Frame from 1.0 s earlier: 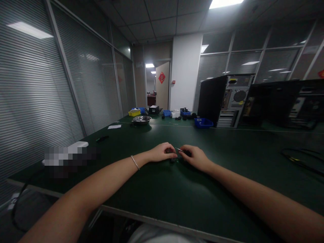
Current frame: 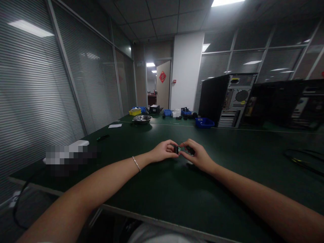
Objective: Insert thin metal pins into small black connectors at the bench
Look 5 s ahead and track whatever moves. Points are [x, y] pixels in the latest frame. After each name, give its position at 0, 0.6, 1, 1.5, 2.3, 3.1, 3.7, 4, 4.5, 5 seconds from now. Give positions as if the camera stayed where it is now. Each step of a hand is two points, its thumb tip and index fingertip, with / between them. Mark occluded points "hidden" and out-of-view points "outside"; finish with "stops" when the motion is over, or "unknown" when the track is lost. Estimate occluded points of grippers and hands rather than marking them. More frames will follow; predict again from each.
small black connector: [176, 150] [176, 151] [177, 150] [174, 149] [171, 145] [173, 147] [173, 149] [174, 149] stops
thin metal pin tool: [188, 150] [187, 151] [186, 153] [186, 153] [184, 152] [181, 150] stops
left hand: [178, 158]/[179, 147] [179, 158]/[180, 148] [179, 157]/[180, 148] [177, 147]/[179, 144] [173, 144]/[175, 142] [177, 151]/[179, 147] stops
right hand: [182, 153]/[181, 148] [181, 154]/[179, 150] [181, 155]/[178, 150] [180, 155]/[177, 145] [181, 155]/[177, 147] [182, 151]/[180, 152] [182, 152]/[180, 154] stops

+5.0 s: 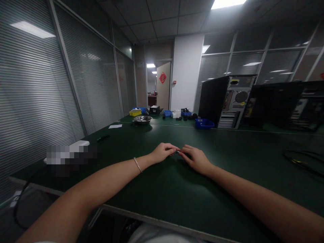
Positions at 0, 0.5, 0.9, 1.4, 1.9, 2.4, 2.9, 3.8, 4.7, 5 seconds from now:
left hand: [177, 151]/[180, 150] [176, 151]/[180, 150] [176, 151]/[180, 150] [176, 150]/[180, 149] [176, 150]/[181, 148] [176, 150]/[180, 148] [174, 148]/[178, 148] [174, 146]/[174, 140] [176, 149]/[176, 147] [177, 149]/[180, 150]

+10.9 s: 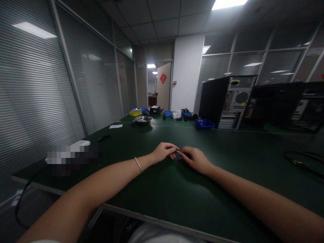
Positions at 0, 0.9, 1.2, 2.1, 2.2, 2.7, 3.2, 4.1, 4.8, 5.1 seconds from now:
small black connector: [176, 152] [176, 152] [176, 152] [176, 152] [176, 151] [174, 149] [173, 149] [173, 145] [171, 141] [175, 146]
thin metal pin tool: [180, 153] [181, 153] [180, 153] [180, 153] [180, 153] [180, 153] [180, 153] [185, 146] [184, 144] [183, 149]
left hand: [177, 150]/[180, 150] [177, 151]/[180, 152] [177, 151]/[180, 152] [178, 150]/[180, 151] [177, 149]/[180, 151] [175, 147]/[175, 145] [176, 148]/[172, 144] [173, 142]/[169, 140] [171, 144]/[172, 139] [175, 149]/[177, 144]
right hand: [182, 154]/[180, 157] [182, 155]/[180, 158] [181, 155]/[180, 158] [181, 156]/[180, 159] [181, 155]/[180, 158] [181, 155]/[180, 157] [181, 155]/[181, 157] [186, 148]/[184, 152] [186, 148]/[184, 149] [186, 151]/[183, 153]

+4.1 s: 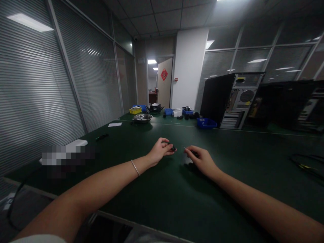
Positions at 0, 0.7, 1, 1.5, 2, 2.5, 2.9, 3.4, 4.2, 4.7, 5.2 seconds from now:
small black connector: [173, 148] [172, 144] [176, 150] [177, 154] stops
thin metal pin tool: [186, 150] [185, 148] [184, 153] [183, 156] [182, 156] [183, 157] stops
left hand: [173, 145]/[170, 143] [171, 147]/[173, 141] [176, 152]/[178, 147] [177, 157]/[179, 149] [178, 156]/[179, 151] [178, 156]/[179, 151] [179, 158]/[180, 152] [179, 159]/[180, 153] [178, 160]/[181, 155] [178, 162]/[181, 156] [178, 159]/[180, 153]
right hand: [187, 152]/[185, 156] [188, 151]/[185, 153] [187, 155]/[184, 157] [185, 158]/[182, 159] [184, 159]/[182, 159] [184, 159]/[182, 160] [184, 160]/[181, 161] [184, 161]/[181, 162] [184, 162]/[181, 164] [184, 163]/[182, 166] [184, 161]/[182, 163]

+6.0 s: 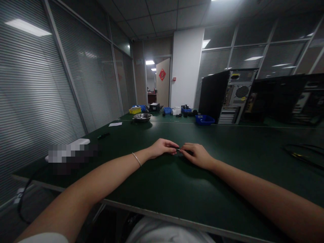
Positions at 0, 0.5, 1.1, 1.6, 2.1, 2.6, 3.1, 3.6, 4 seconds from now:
left hand: [177, 152]/[179, 147] [177, 151]/[179, 146] [176, 151]/[179, 146] [177, 151]/[179, 146] [176, 151]/[179, 146] [176, 148]/[178, 145] [176, 147]/[174, 141] stops

